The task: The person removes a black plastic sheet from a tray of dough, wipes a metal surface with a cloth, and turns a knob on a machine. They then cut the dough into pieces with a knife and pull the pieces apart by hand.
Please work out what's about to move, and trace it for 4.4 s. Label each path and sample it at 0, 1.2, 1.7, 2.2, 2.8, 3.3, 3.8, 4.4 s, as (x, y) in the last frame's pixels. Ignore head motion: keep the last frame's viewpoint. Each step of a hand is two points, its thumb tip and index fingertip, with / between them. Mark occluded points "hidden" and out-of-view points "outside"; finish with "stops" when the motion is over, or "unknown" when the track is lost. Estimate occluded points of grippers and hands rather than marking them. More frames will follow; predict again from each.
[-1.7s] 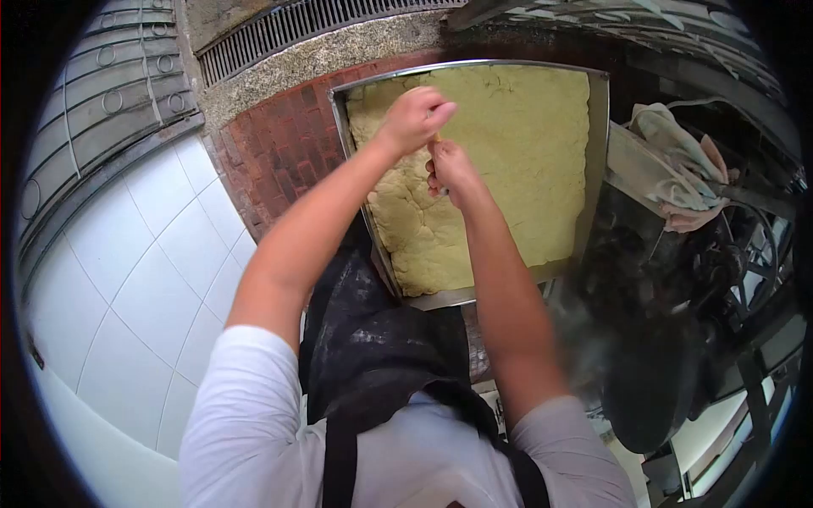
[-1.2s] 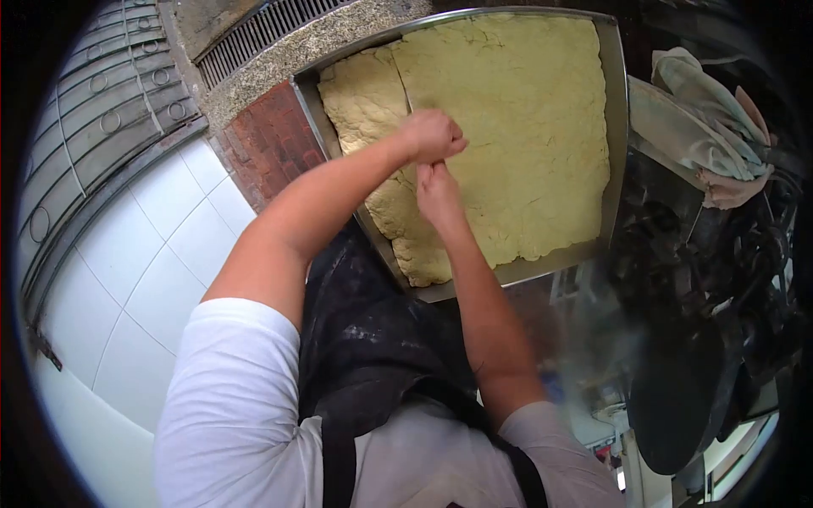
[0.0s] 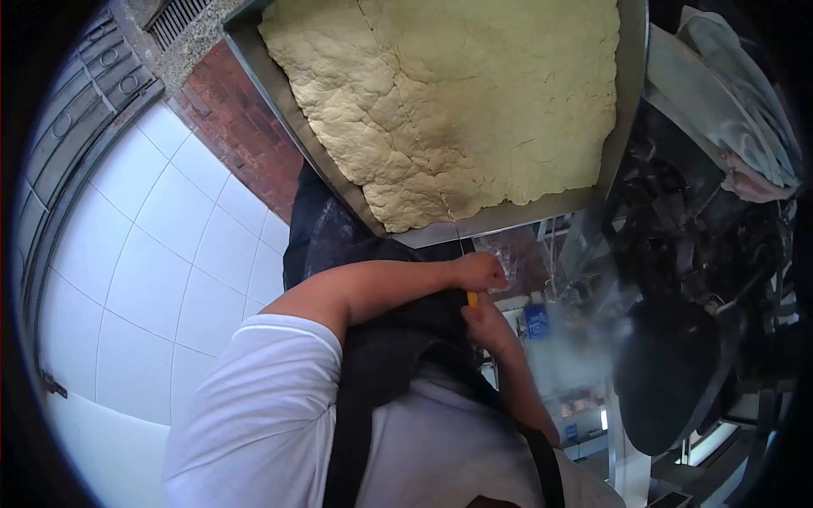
knife with yellow handle: (466, 269) (491, 11) (517, 180) (522, 235) (610, 39) outside (587, 78) (572, 199)
left hand: (506, 282)/(490, 282) (545, 22)/(512, 19) (544, 186)/(531, 186) (548, 252)/(537, 248) (662, 72)/(639, 62) (647, 14)/(621, 10) (617, 91)/(602, 86) (592, 205)/(584, 202)
right hand: (465, 303)/(476, 286) (495, 41)/(494, 40) (514, 210)/(518, 200) (524, 266)/(528, 258) (626, 86)/(616, 75) (614, 11)/(605, 7) (596, 111)/(591, 101) (574, 223)/(575, 213)

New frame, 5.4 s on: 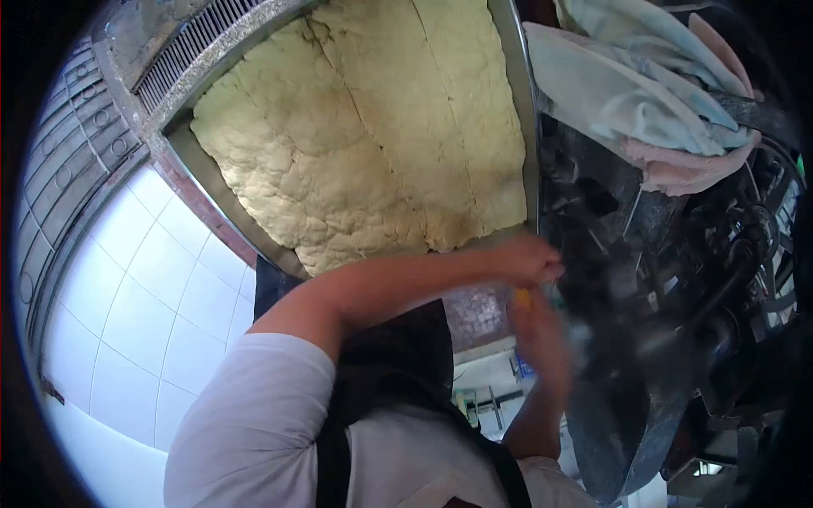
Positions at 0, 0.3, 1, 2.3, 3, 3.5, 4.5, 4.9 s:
knife with yellow handle: (518, 273) (449, 68) (436, 52) (439, 56) (474, 192) (503, 283) (347, 101) (433, 268)
left hand: (561, 270)/(544, 266) (529, 88)/(498, 84) (497, 53)/(466, 53) (511, 66)/(481, 64) (506, 197)/(498, 192) (543, 280)/(529, 278) (399, 98)/(380, 101) (465, 278)/(455, 275)
right hand: (517, 303)/(529, 283) (467, 125)/(471, 109) (443, 75)/(446, 71) (451, 91)/(452, 84) (474, 222)/(477, 207) (504, 308)/(513, 294) (353, 136)/(364, 132) (429, 298)/(432, 291)

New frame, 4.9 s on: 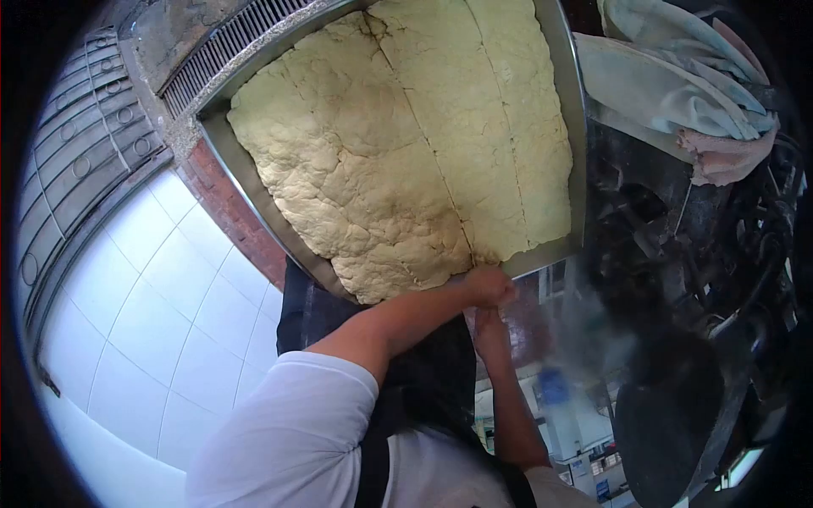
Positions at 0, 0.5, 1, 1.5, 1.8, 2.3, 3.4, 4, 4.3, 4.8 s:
knife with yellow handle: (480, 282) (382, 215) (270, 122) (273, 111) (307, 151) (417, 317) (259, 127) (311, 148) (423, 312) (464, 220)
left hand: (513, 291)/(502, 289) (467, 225)/(452, 217) (340, 98)/(325, 111) (337, 91)/(324, 103) (365, 139)/(348, 146) (453, 314)/(445, 317) (333, 98)/(318, 114) (363, 137)/(350, 142) (456, 309)/(447, 310) (356, 74)/(340, 41)
right hand: (477, 313)/(480, 306) (416, 285)/(425, 248) (295, 162)/(308, 138) (289, 141)/(300, 134) (317, 186)/(324, 177) (421, 341)/(427, 336) (286, 170)/(302, 142) (317, 187)/(324, 174) (423, 341)/(430, 332) (497, 282)/(506, 261)

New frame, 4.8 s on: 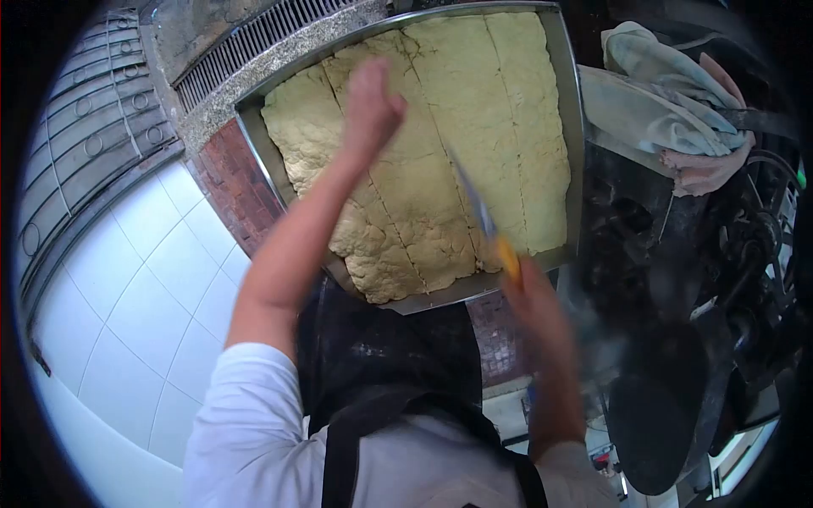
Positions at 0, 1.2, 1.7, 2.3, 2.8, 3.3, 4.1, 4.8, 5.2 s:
knife with yellow handle: (484, 218) (438, 92) (442, 105) (443, 120) (512, 184) (528, 173) stops
long strip of dough: (409, 165) (409, 155) (417, 157) (415, 152) (419, 153) (403, 140) (390, 143) (385, 143) (377, 150)
left hand: (398, 88)/(388, 57) (373, 73)/(379, 45) (369, 79)/(369, 48) (373, 98)/(386, 45) (385, 121)/(388, 73) (385, 62)/(387, 80) (405, 82)/(413, 94) (404, 104)/(410, 109) (412, 103)/(422, 97)
right hand: (508, 274)/(515, 257) (477, 129)/(474, 111) (473, 132)/(469, 113) (475, 148)/(476, 131) (534, 212)/(538, 189) (479, 172)/(496, 148) (433, 138)/(451, 116) (426, 131)/(442, 108) (417, 133)/(441, 108)

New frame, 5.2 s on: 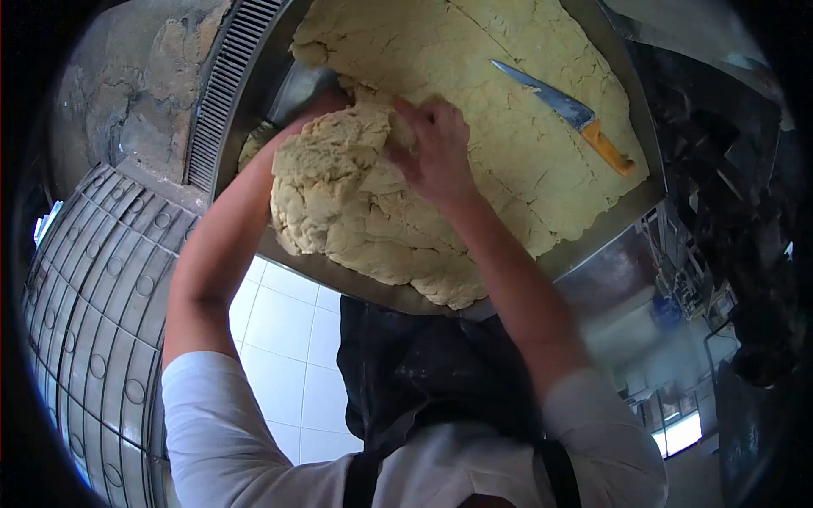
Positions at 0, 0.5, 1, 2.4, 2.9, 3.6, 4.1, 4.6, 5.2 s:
long strip of dough: (371, 178) (378, 218) (412, 228) (439, 227) (443, 227) (453, 271) (396, 189) (418, 241) (450, 215)
left hand: (369, 110)/(380, 91) (400, 128)/(411, 125) (429, 134)/(424, 146) (467, 163)/(463, 162) (460, 181)/(461, 181) (510, 234)/(511, 236) (529, 233)/(531, 237) (530, 264)/(520, 254) (371, 172)/(358, 106)
right hand: (392, 150)/(400, 102) (396, 220)/(411, 164) (472, 192)/(480, 163) (517, 221)/(524, 199) (520, 228)/(525, 205) (536, 273)/(540, 255) (534, 281)/(541, 259) (552, 251)/(541, 218) (501, 249)/(528, 202)

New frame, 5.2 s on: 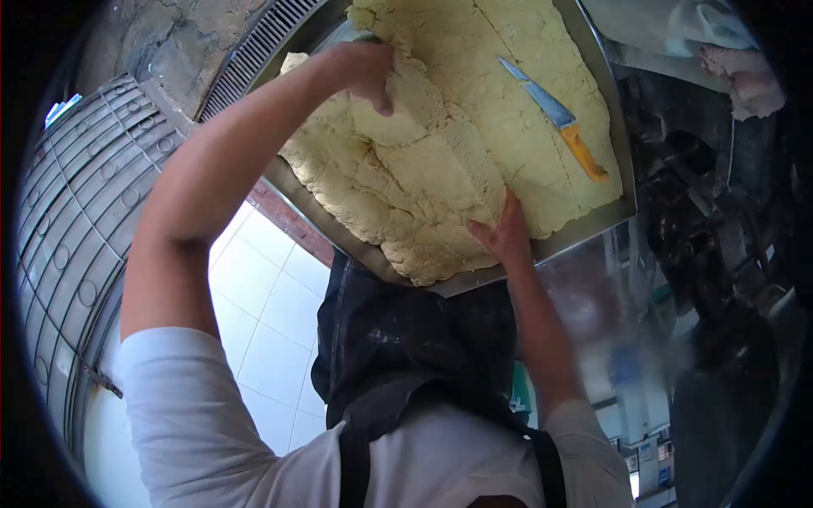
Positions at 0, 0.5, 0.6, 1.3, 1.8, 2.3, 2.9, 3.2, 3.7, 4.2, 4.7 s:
knife with yellow handle: (556, 114) (556, 114) (556, 114) (556, 114) (552, 108) (552, 107) (571, 137) (569, 163) (582, 204) (586, 225) hidden
long strip of dough: (434, 150) (452, 163) (461, 162) (364, 205) (352, 179) stops
long strip of dough: (489, 102) (489, 102) (489, 102) (489, 102) (476, 94) (474, 92) (459, 100) (457, 99) (462, 102) (468, 104) (460, 108)
left hand: (381, 108)/(387, 62) (338, 120)/(350, 63) (337, 115)/(347, 58) (307, 120)/(316, 111) (401, 36)/(379, 46) (401, 39)/(378, 42) (517, 172)/(482, 162) (517, 174)/(496, 156) (531, 192)/(512, 180) (542, 204)/(524, 186) (529, 207)/(521, 194)
right hand: (472, 222)/(505, 186) (491, 271)/(528, 236) (502, 278)/(545, 238) (445, 251)/(440, 220) (570, 160)/(591, 134) (572, 152)/(585, 133) (590, 179)/(597, 170) (584, 204)/(592, 189) (595, 242)/(604, 223) (593, 258)/(601, 236) (644, 314)/(653, 304)

